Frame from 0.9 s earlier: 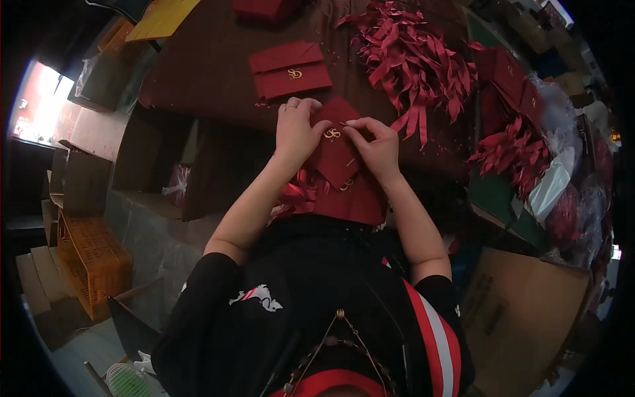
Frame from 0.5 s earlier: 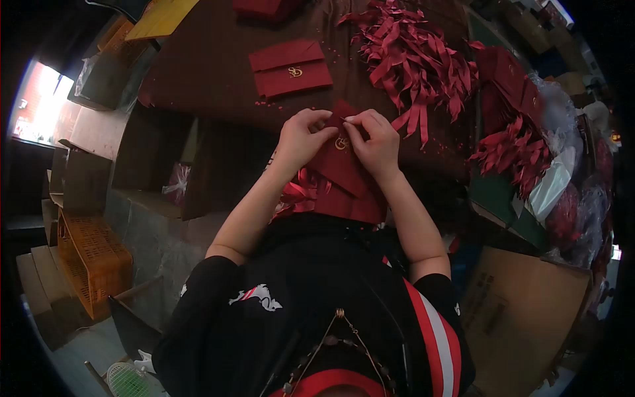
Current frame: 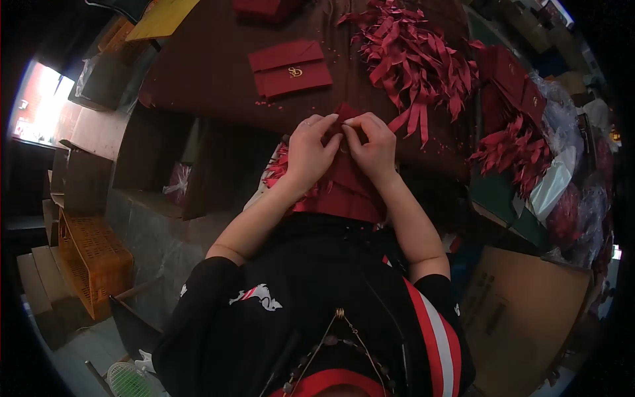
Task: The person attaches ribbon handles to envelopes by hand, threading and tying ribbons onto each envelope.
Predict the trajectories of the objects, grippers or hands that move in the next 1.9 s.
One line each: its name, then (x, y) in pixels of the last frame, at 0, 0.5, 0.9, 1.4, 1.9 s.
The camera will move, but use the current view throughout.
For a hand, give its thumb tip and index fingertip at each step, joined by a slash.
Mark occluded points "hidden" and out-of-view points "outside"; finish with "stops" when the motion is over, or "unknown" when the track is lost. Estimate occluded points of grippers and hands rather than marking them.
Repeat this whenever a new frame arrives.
red satin ribbon: (397, 123) (402, 121) (399, 118) (330, 128) (299, 121)
left hand: (337, 133)/(333, 113) (339, 132)/(342, 125) (326, 118)/(326, 114) (307, 127)/(307, 122) (265, 109)/(266, 112)
right hand: (348, 127)/(351, 124) (351, 132)/(353, 124) (350, 134)/(353, 120) (345, 148)/(346, 132) (352, 144)/(369, 123)

